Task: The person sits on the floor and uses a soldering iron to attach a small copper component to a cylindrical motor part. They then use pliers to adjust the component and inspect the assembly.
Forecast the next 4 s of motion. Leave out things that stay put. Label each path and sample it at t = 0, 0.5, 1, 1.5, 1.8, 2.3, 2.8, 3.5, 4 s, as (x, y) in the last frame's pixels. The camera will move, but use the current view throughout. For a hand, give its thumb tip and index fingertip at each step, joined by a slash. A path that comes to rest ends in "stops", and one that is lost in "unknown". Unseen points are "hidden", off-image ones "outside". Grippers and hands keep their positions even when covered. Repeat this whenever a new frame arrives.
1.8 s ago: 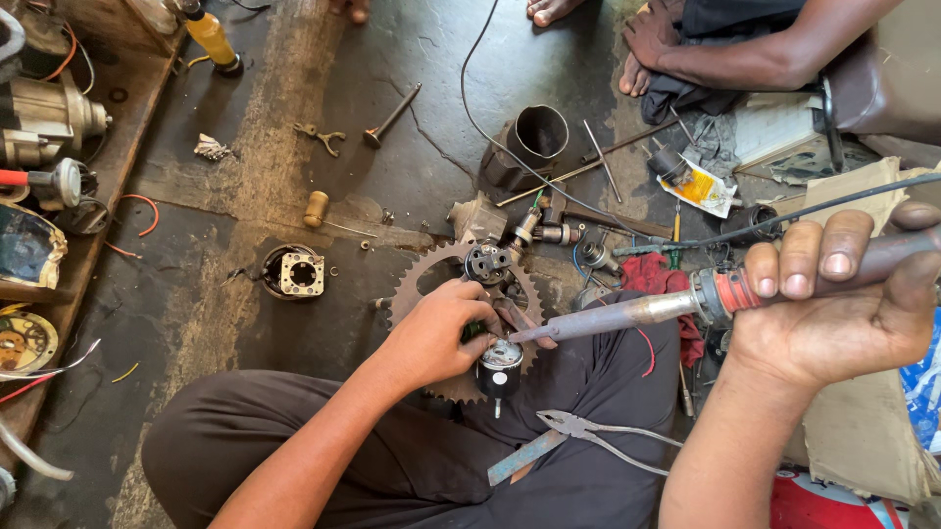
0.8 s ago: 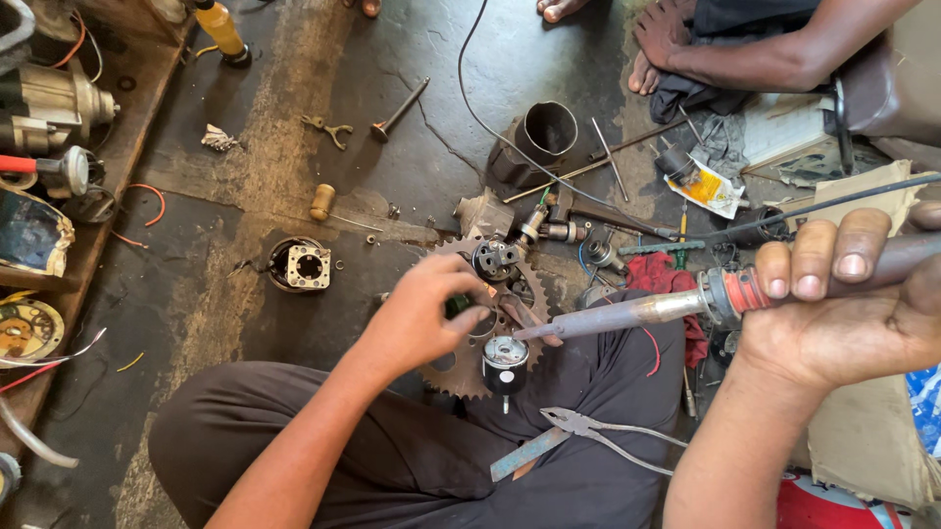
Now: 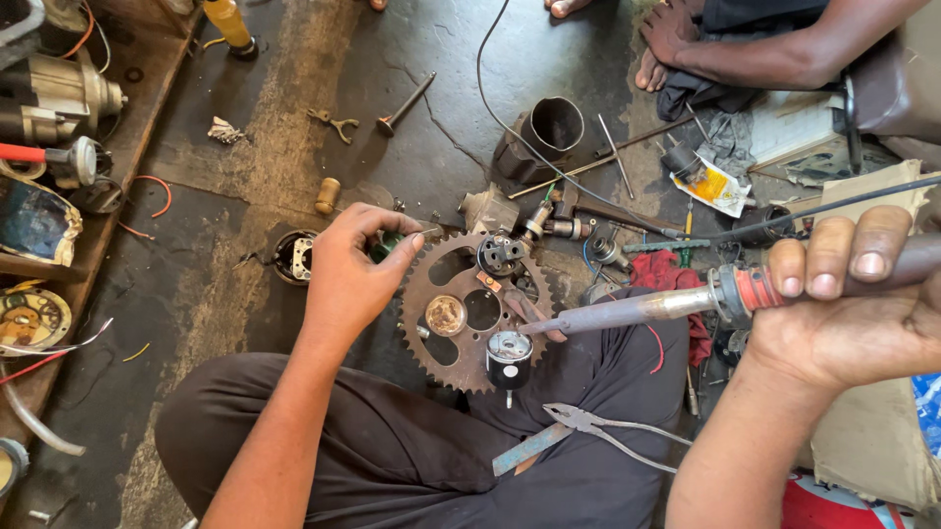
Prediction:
soldering iron with red collar: (728, 295) (723, 294) (771, 299) (811, 241) (700, 209) (657, 189) (643, 179) (585, 105) hidden
green solder wire spool: (387, 244) (387, 244) (372, 216) hidden hidden hidden hidden hidden hidden
left hand: (416, 243)/(413, 226) (419, 246)/(413, 230) (397, 218)/(383, 210) (379, 230)/(381, 229) (382, 248)/(382, 247) (388, 257)/(388, 255) (396, 258)/(394, 249) (404, 245)/(402, 236) (398, 234)/(384, 214)
right hand: (917, 298)/(873, 277) (909, 297)/(865, 276) (927, 320)/(882, 296) (905, 271)/(868, 241) (701, 193)/(690, 168) (623, 230)/(628, 206) (609, 212)/(604, 194) (534, 135)/(522, 106) (743, 252)/(766, 206)

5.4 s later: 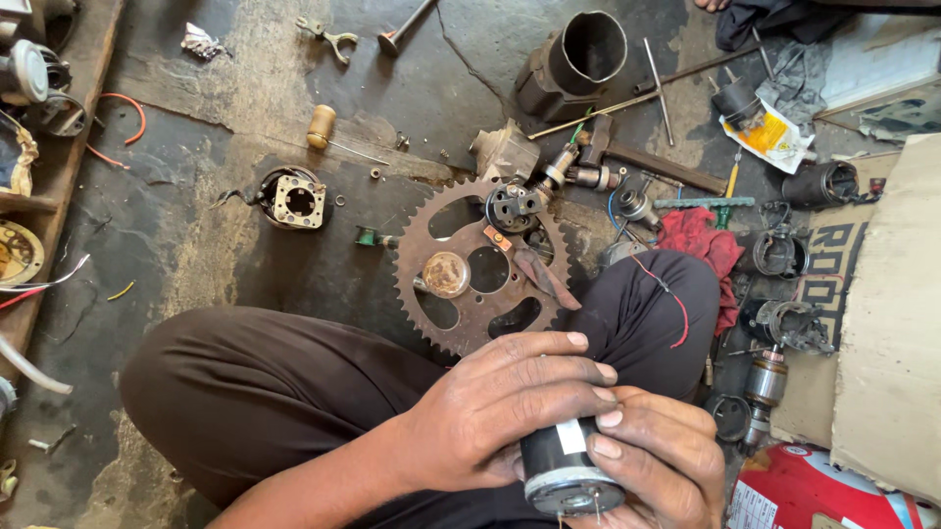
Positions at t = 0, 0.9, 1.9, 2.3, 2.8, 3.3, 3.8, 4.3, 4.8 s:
black cylindrical motor part: (566, 463) (583, 457) (550, 445) (553, 473) (555, 481) (553, 472) (554, 478) (558, 493) (565, 484)
left hand: (564, 451)/(600, 390) (561, 490)/(592, 386) (522, 497)/(582, 426) outside/(581, 442) outside/(580, 450) outside/(581, 446) outside/(584, 450) outside/(586, 458) outside/(593, 436)
right hand: (551, 474)/(612, 441) (538, 499)/(624, 412) (633, 447)/(629, 415) (625, 476)/(634, 452) (628, 477)/(636, 455) (623, 475)/(635, 450) (627, 480)/(636, 453) (619, 493)/(637, 473) (619, 460)/(640, 449)

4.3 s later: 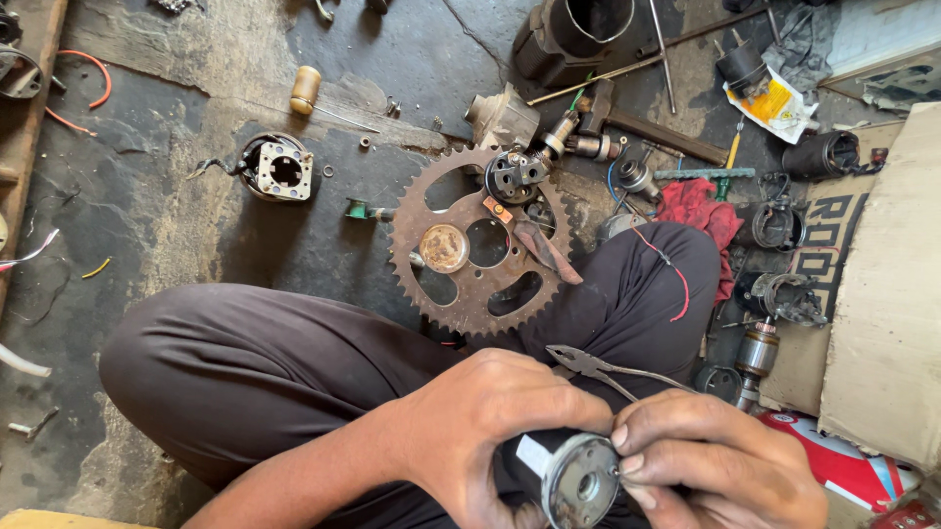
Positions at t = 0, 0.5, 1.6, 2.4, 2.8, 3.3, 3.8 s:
black cylindrical motor part: (563, 470) (569, 460) (527, 280) (440, 155) (444, 183) (431, 178) (431, 178)
folded brown sandpaper: (547, 251) (547, 251) (547, 251) (549, 263) (564, 277) stops
left hand: (543, 510)/(590, 435) (547, 508)/(597, 412) (527, 312)/(532, 242) (461, 188)/(431, 112) (453, 215)/(441, 141) (417, 218)/(440, 129) (448, 220)/(436, 140)
right hand: (624, 468)/(642, 449) (622, 435)/(643, 424) (537, 318)/(561, 257) (530, 269)/(542, 238) (553, 283)/(560, 245) (556, 293)/(563, 256) (556, 291)/(565, 250)

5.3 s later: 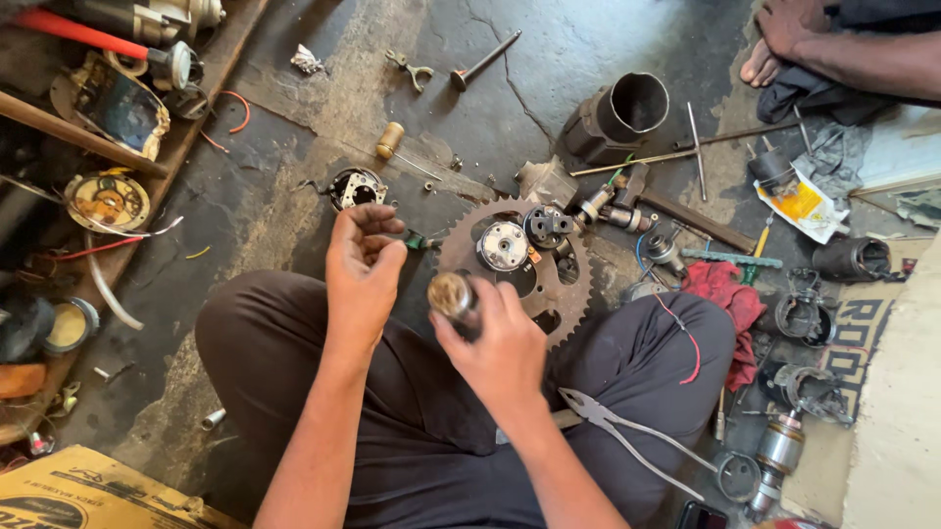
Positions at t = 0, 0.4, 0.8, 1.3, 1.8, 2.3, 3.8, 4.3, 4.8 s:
folded brown sandpaper: hidden hidden hidden (574, 366) (581, 363) (580, 368) (555, 331) stops
small copper contact plate: (532, 256) (532, 256) (539, 256) (525, 351) (534, 328) stops
left hand: (400, 245)/(388, 214) (422, 248)/(411, 219) (432, 251)/(419, 225) (526, 360)/(540, 333) (543, 345)/(551, 327) (551, 342)/(551, 320) (540, 334)/(544, 322) stops
right hand: (437, 316)/(472, 283) (517, 289)/(543, 271) (547, 266)/(556, 255) (551, 358)/(547, 347) (589, 349)/(592, 330) (588, 344)/(584, 330) (556, 326)/(553, 320) stops

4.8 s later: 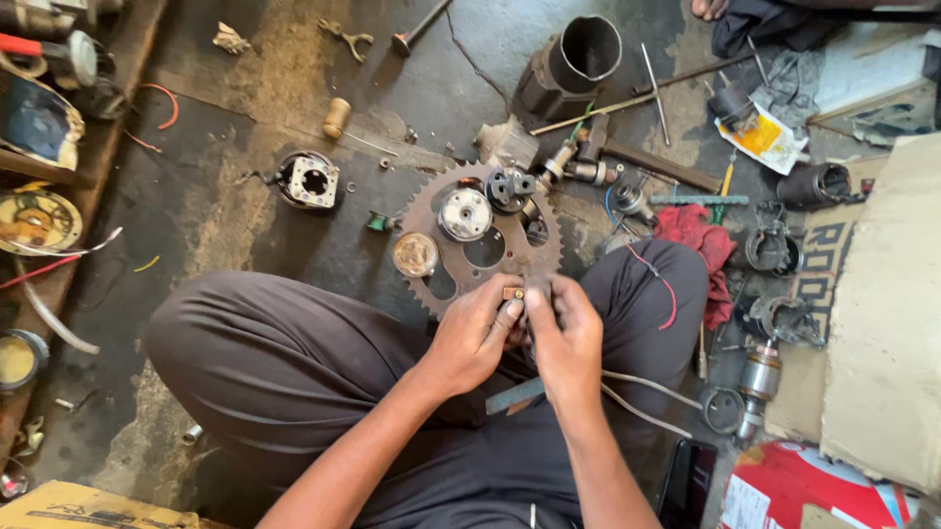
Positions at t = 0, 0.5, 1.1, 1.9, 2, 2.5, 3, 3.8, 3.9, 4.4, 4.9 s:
folded brown sandpaper: (537, 297) (534, 287) (534, 289) (532, 288) (534, 284) (534, 301) (537, 296) (531, 311) (527, 312) (534, 313) (532, 319)

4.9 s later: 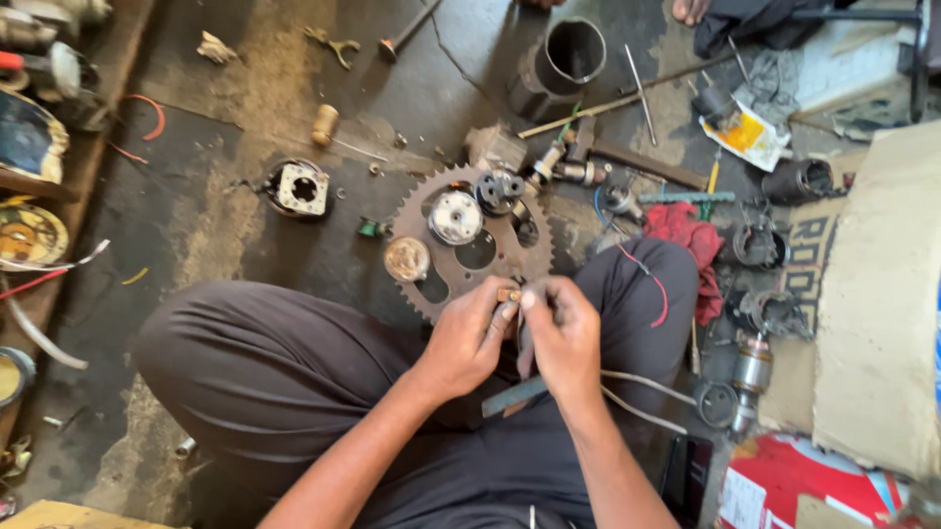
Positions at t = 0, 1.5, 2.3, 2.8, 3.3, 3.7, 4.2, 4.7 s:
folded brown sandpaper: (526, 320) (527, 319) (522, 323) (520, 320) (524, 316) (521, 318) (526, 303) (539, 338)
right hand: (527, 288)/(524, 293) (524, 294)/(519, 296) (525, 295)/(518, 297) (524, 293)/(517, 297) (525, 291)/(518, 294) (523, 292)/(519, 295) (530, 271)/(528, 273) (541, 313)/(537, 305)

